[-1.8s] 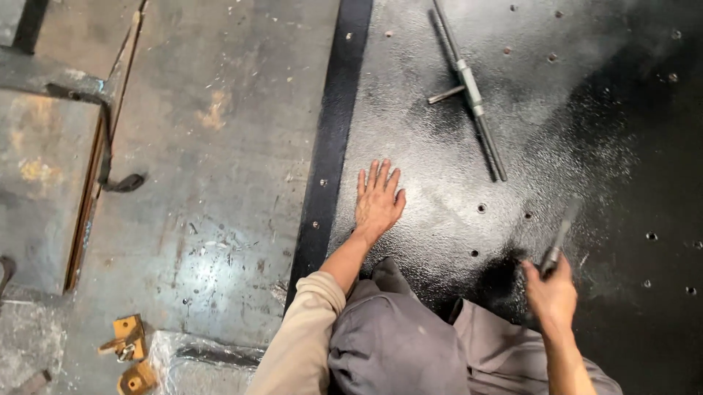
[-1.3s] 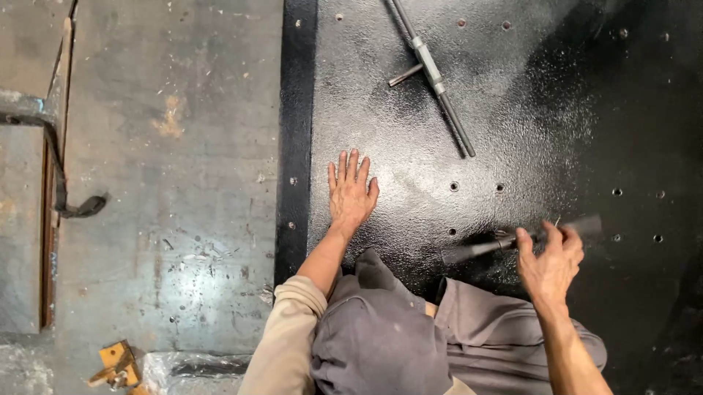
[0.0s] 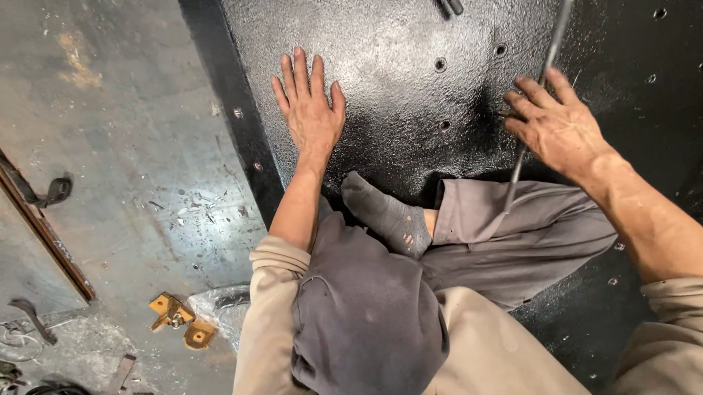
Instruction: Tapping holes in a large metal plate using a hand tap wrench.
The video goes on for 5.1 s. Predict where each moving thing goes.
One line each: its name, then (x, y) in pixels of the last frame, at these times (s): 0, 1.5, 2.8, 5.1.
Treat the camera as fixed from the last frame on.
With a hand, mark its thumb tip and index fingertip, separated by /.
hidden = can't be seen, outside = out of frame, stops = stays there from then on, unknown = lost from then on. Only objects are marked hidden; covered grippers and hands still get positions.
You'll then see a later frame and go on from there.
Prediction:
dark steel tap wrench with gold tap: (535, 110) (463, 132) (463, 120) (459, 123)
right hand: (527, 130)/(508, 121) (459, 139)/(468, 132) (466, 140)/(448, 131) (440, 228)/(423, 194)

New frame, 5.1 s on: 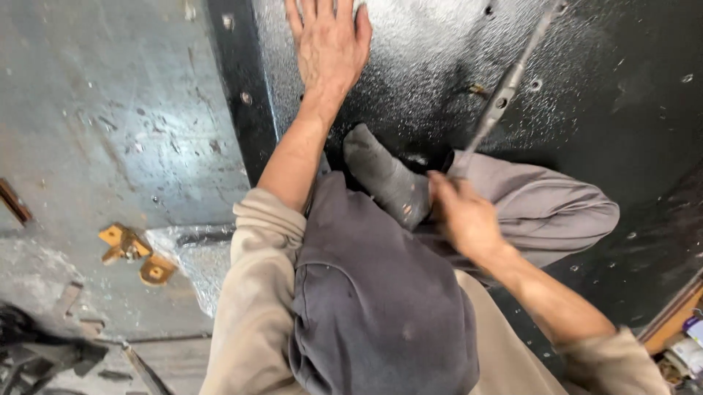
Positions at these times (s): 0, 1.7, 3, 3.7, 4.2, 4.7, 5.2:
dark steel tap wrench with gold tap: (503, 97) (481, 97) (481, 107) (470, 111) (458, 128) (447, 132) (440, 158)
left hand: (364, 16)/outside (345, 21)/outside (343, 28)/(331, 12) (423, 160)/(419, 128) (507, 64)/(512, 57) (400, 71)/(421, 42) (565, 71)/(548, 24)
right hand: (452, 207)/(444, 169) (450, 205)/(459, 198) (471, 189)/(471, 202) (493, 47)/(526, 49) (413, 176)/(416, 197) (466, 171)/(465, 170) (381, 169)/(374, 177)

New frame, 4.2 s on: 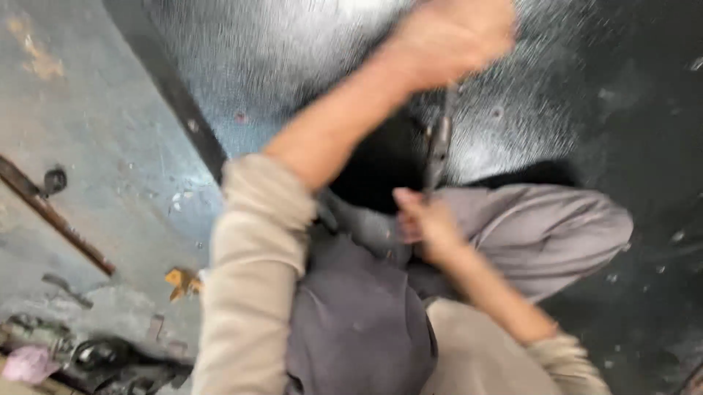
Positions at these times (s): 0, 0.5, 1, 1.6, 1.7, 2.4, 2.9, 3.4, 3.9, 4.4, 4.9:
dark steel tap wrench with gold tap: (442, 137) (425, 145) (424, 171) (424, 153) (423, 154) (418, 181) (424, 165) (434, 154) (445, 142) (468, 126) (438, 148)
left hand: (481, 62)/(486, 53) (354, 100)/(366, 69) (538, 64)/(510, 14) (364, 133)/(361, 119) (329, 129)/(338, 131) (564, 80)/(537, 78) (326, 122)/(323, 133) (443, 247)/(437, 232) (271, 148)/(241, 124) (268, 112)/(210, 93) (256, 107)/(207, 90)
right hand: (405, 191)/(414, 210) (461, 179)/(465, 175) (376, 184)/(373, 191) (486, 190)/(503, 150) (479, 174)/(493, 131) (365, 210)/(358, 221) (477, 187)/(475, 167) (348, 28)/(368, 27) (383, 242)/(380, 234) (540, 143)/(536, 149) (363, 188)/(373, 172)

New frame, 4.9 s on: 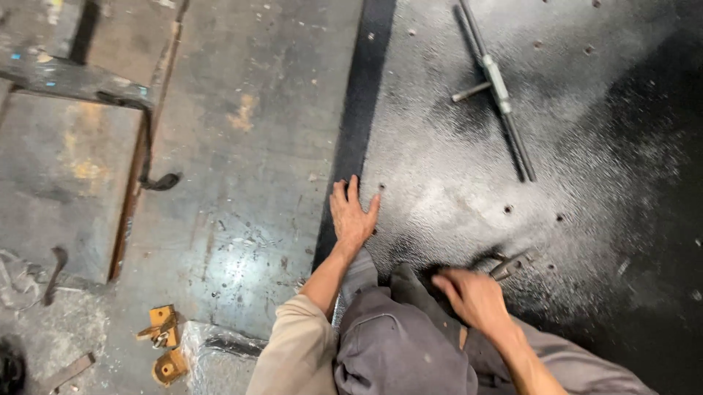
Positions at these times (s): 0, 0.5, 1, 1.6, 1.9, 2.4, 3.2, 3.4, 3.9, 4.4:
dark steel tap wrench with gold tap: (507, 267) (510, 255) (514, 256) (520, 248) (528, 242) (524, 249) (517, 232) (506, 223) (509, 241) (518, 231)
left hand: (378, 198)/(352, 176) (376, 194)/(349, 175) (377, 187)/(343, 175) (376, 182)/(343, 169) (375, 179)/(343, 165) (372, 183)/(341, 167) (373, 183)/(342, 166) (373, 177)/(343, 162) (375, 168)/(344, 152) (377, 165)/(346, 150)
right hand: (440, 279)/(444, 273) (510, 216)/(510, 204) (552, 245)/(552, 248) (543, 236)/(553, 233) (454, 264)/(464, 260) (499, 290)/(530, 270) (503, 241)/(522, 218) (507, 244)/(504, 213) (503, 252)/(500, 243) (512, 238)/(520, 237)

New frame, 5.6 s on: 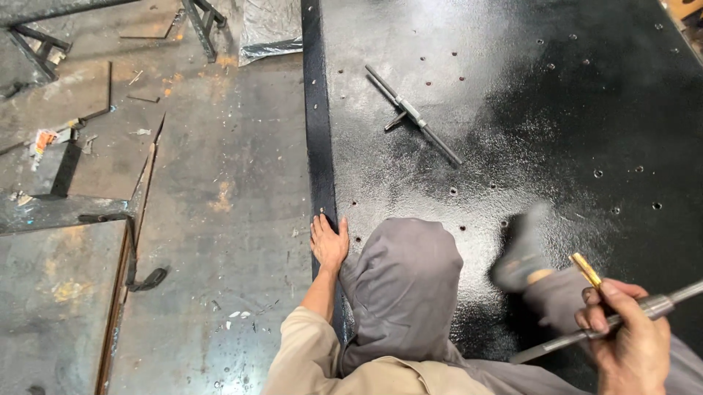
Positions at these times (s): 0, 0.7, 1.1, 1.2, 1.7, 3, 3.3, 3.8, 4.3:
dark steel tap wrench with gold tap: (643, 311) (585, 170) (563, 201) (567, 213) (577, 250) (557, 221) (554, 218) (555, 234) (549, 225)
left hand: (344, 220)/(319, 213) (340, 285)/(316, 279) (320, 311)/(295, 307) (315, 310)/(291, 306) (295, 306)/(272, 308) (552, 267)/(547, 270) (548, 263)/(546, 275) (525, 255)/(528, 265) (545, 257)/(542, 265)
right hand: (606, 287)/(601, 291) (557, 167)/(563, 172) (545, 198)/(550, 196) (547, 206)/(550, 204) (544, 221)/(551, 227) (539, 223)/(545, 223) (544, 215)/(554, 210) (553, 241)/(545, 234) (538, 226)/(543, 228)

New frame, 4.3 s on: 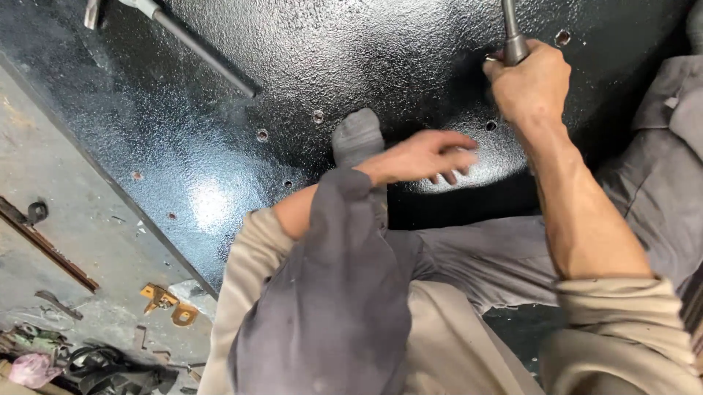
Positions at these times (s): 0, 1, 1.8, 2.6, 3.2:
dark steel tap wrench with gold tap: (516, 55) (472, 73) (496, 96) (496, 95) (497, 114)
left hand: (470, 159)/(476, 148) (446, 154)/(445, 144) (406, 117)/(400, 101) (464, 174)/(465, 182) (415, 113)/(426, 121)
right hand: (491, 64)/(502, 61) (507, 68)/(488, 47) (490, 103)/(505, 98) (497, 100)/(505, 55) (514, 115)/(489, 90)

